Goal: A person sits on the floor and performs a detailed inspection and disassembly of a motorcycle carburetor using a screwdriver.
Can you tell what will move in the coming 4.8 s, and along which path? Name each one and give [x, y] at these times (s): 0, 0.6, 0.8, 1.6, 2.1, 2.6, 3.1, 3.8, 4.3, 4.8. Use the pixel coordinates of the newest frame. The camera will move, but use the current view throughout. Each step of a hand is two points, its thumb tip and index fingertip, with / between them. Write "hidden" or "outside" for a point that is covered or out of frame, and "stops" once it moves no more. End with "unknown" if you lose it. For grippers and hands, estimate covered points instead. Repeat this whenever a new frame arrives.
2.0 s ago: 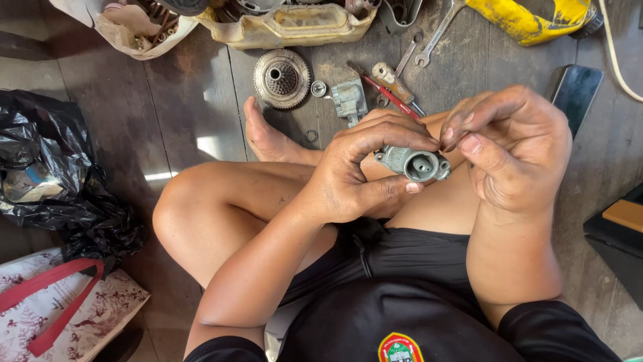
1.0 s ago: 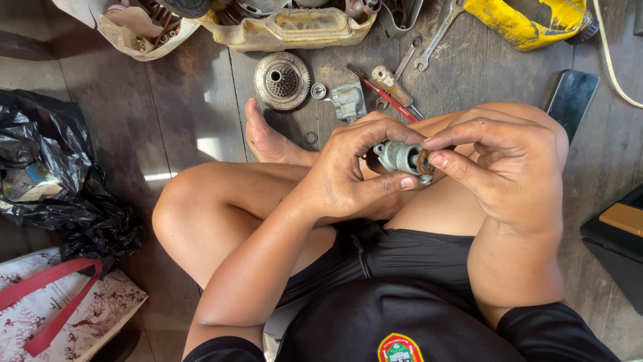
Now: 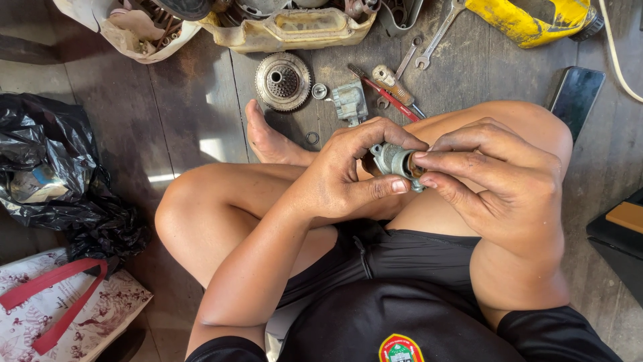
grey metal carburetor body: [395, 162] [397, 171] [400, 174] [396, 166] [393, 166] [393, 164] [394, 167] [402, 196] [397, 192] [408, 158]
brown round gasket disc: [416, 166] [418, 178] [423, 177] [416, 167] [409, 167] [410, 166] [412, 168] [429, 191] [419, 191] [413, 174]
left hand: [409, 191]/[413, 151] [415, 203]/[420, 163] [415, 201]/[420, 167] [411, 185]/[412, 155] [409, 178]/[413, 152] [407, 192]/[406, 154] [407, 197]/[407, 152] [423, 235]/[417, 182] [422, 212]/[417, 169] [416, 169]/[419, 142]
right hand: [416, 181]/[422, 158] [429, 194]/[434, 171] [434, 193]/[443, 168] [425, 181]/[428, 166] [411, 171]/[418, 169] [432, 174]/[445, 160] [414, 191]/[431, 173] [397, 220]/[446, 195] [430, 211]/[426, 139] [431, 176]/[425, 137]

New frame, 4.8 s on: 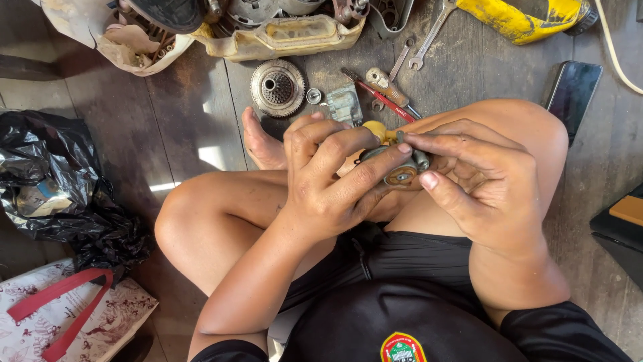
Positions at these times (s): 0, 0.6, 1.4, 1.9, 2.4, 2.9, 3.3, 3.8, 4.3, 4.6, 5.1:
grey metal carburetor body: [397, 161] [395, 155] [401, 164] [402, 167] [398, 160] [397, 159] [394, 158] [249, 106] [230, 98] [222, 94] [236, 87]
brown round gasket disc: [402, 177] [403, 173] [409, 184] [408, 190] [406, 180] [403, 177] [396, 162] [235, 103] [234, 85] [224, 81] [238, 74]
left hand: [405, 172]/[406, 145] [404, 165]/[407, 151] [408, 176]/[405, 167] [409, 171]/[403, 175] [408, 173]/[402, 163] [400, 166]/[402, 159] [405, 178]/[394, 141] [257, 120]/[231, 80] [265, 102]/[218, 71] [254, 100]/[206, 69] [259, 92]/[221, 63]
right hand: [421, 178]/[413, 139] [417, 175]/[422, 139] [420, 185]/[427, 153] [421, 189]/[426, 161] [416, 176]/[419, 153] [412, 179]/[417, 150] [412, 167]/[417, 142] [467, 63]/[482, 41] [321, 98]/[318, 86] [319, 94]/[316, 85] [337, 100]/[333, 96]

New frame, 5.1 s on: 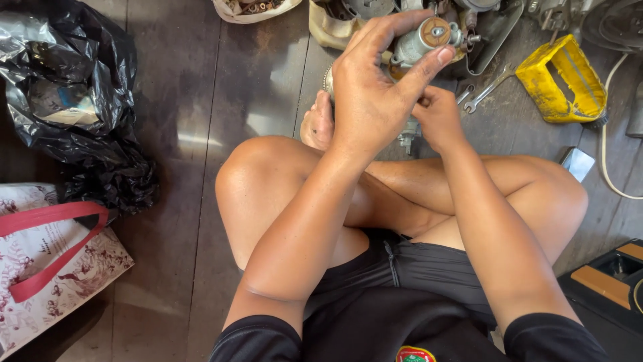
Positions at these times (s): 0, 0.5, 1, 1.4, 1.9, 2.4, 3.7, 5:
grey metal carburetor body: [423, 44] [439, 58] [452, 78] [441, 54] [491, 127] [481, 127] [437, 65] [443, 149]
brown round gasket disc: [436, 32] [447, 47] [465, 72] [449, 42] [509, 129] [491, 121] [446, 51] hidden
round silver metal cap: hidden [415, 119] [428, 121] [525, 77] [544, 134] [512, 111] [496, 101] [486, 158]
black rubber O-ring: [373, 132] [373, 132] [373, 132] [373, 132] [373, 132] [373, 132] [373, 132] [469, 159]
left hand: [445, 57]/[426, 16] [455, 66]/[449, 35] [472, 97]/[469, 57] [456, 59]/[450, 31] [509, 160]/[518, 113] [486, 148]/[497, 100] [452, 69]/[451, 46] [470, 163]/[462, 147]
right hand: [406, 104]/[403, 99] [419, 120]/[420, 119] [422, 127]/[426, 128] [504, 93]/[522, 77] [513, 162]/[545, 129] [490, 129]/[502, 109] [484, 103]/[487, 92] [477, 153]/[484, 150]

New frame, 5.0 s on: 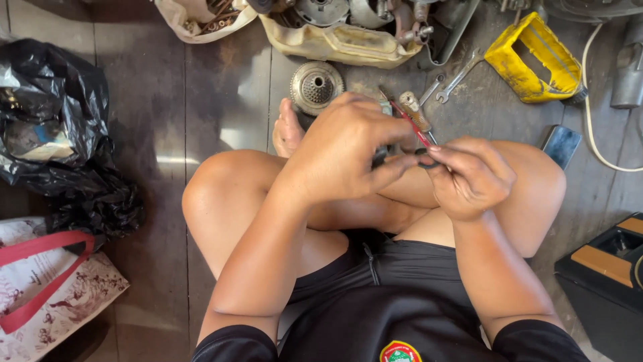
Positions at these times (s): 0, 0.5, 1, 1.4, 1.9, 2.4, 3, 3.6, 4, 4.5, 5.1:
grey metal carburetor body: [383, 154] [398, 139] [410, 126] [395, 132] [392, 141] [408, 150] [401, 151] [426, 128] [432, 128] [435, 134] [431, 139]
round silver metal cap: [426, 159] [416, 138] [417, 128] [423, 125] [419, 130] [430, 129] [411, 138] [430, 110] [435, 111] [450, 129] [448, 136]
black rubber O-ring: [426, 159] [426, 135] [425, 124] [426, 124] [423, 128] hidden hidden hidden hidden hidden hidden
left hand: [409, 165]/[400, 150] [418, 122]/[412, 120] [413, 124]/[410, 127] [416, 135]/[418, 113] [416, 135]/[411, 133] [418, 105]/[418, 139] [406, 96]/[411, 132] [421, 122]/[425, 101] [427, 117]/[429, 104] [444, 152]/[448, 117] [454, 162]/[446, 121]
right hand: [429, 153]/[434, 150] [422, 141]/[422, 122] [439, 130]/[424, 112] [425, 128]/[431, 107] [419, 138]/[430, 112] [432, 135]/[442, 130] [420, 149]/[414, 141] [430, 134]/[440, 108] [447, 131]/[446, 113] [446, 159]/[463, 127] [450, 148]/[463, 132]

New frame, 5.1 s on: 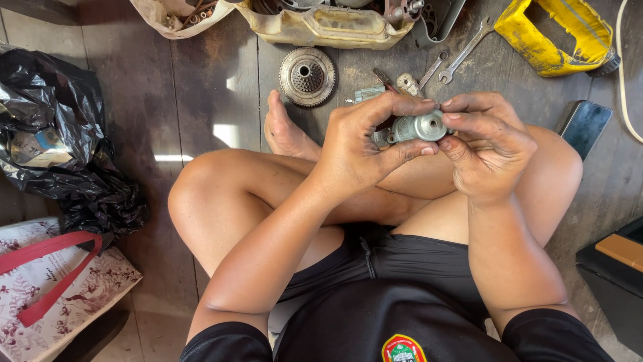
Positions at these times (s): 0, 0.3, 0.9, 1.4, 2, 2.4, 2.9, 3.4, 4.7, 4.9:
grey metal carburetor body: [412, 130] [416, 132] [427, 155] [428, 159] [422, 158] [420, 153] [399, 126] [379, 117] [408, 135] [409, 137]
round silver metal cap: [431, 126] [432, 130] [437, 159] [442, 161] [434, 158] [435, 156] [411, 124] [395, 115] [423, 135] [423, 136]
left hand: [436, 155]/[424, 111] [433, 158]/[430, 116] [434, 181]/[445, 138] [442, 182]/[446, 132] [438, 182]/[438, 134] [428, 178]/[439, 125] [410, 148]/[414, 101] [399, 137]/[388, 92] [407, 146]/[412, 104] [408, 151]/[410, 109]
right hand: [437, 138]/[450, 119] [438, 142]/[454, 115] [450, 167]/[466, 142] [453, 173]/[469, 144] [449, 170]/[462, 141] [448, 170]/[463, 140] [438, 103]/[437, 88] [442, 113]/[442, 93] [447, 148]/[453, 134] [441, 143]/[445, 128]

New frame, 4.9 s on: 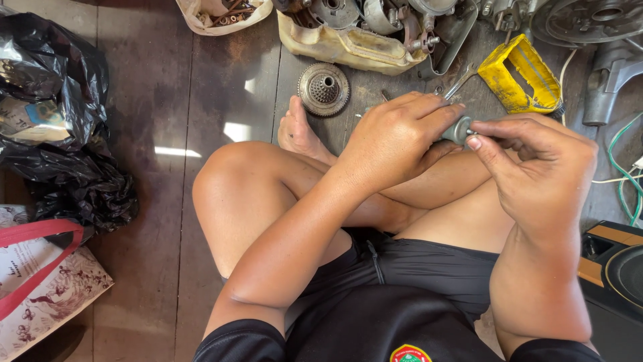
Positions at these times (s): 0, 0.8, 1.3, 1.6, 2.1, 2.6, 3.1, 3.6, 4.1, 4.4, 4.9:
grey metal carburetor body: [451, 131] [454, 132] [452, 132] [456, 139] [447, 139] [448, 141] [449, 142] [449, 143] [452, 147] [450, 148] [450, 153]
round silver metal cap: [464, 131] [467, 130] [463, 133] [465, 139] [469, 136] [468, 138] [466, 140] [466, 141] [467, 146] [465, 147] [462, 152]
small silver screw: [471, 133] [474, 132] [471, 136] [474, 136] [478, 135] [477, 137] [475, 139] [474, 141] [474, 146] [475, 148] hidden
left hand: [447, 145]/[458, 106] [447, 150]/[460, 109] [442, 143]/[458, 110] [449, 151]/[460, 117] [466, 159]/[463, 121] [453, 155]/[461, 120] [456, 159]/[460, 122] [455, 160]/[457, 123] [450, 162]/[460, 129] [451, 163]/[455, 136] [449, 167]/[449, 143]
right hand: [473, 140]/[480, 126] [471, 136]/[486, 127] [467, 141]/[485, 136] [469, 130]/[487, 151] [498, 120]/[496, 137] [459, 141]/[503, 155] [467, 133]/[505, 153] [473, 140]/[499, 138] [473, 150]/[486, 148] [474, 161]/[486, 146] [470, 158]/[478, 161]

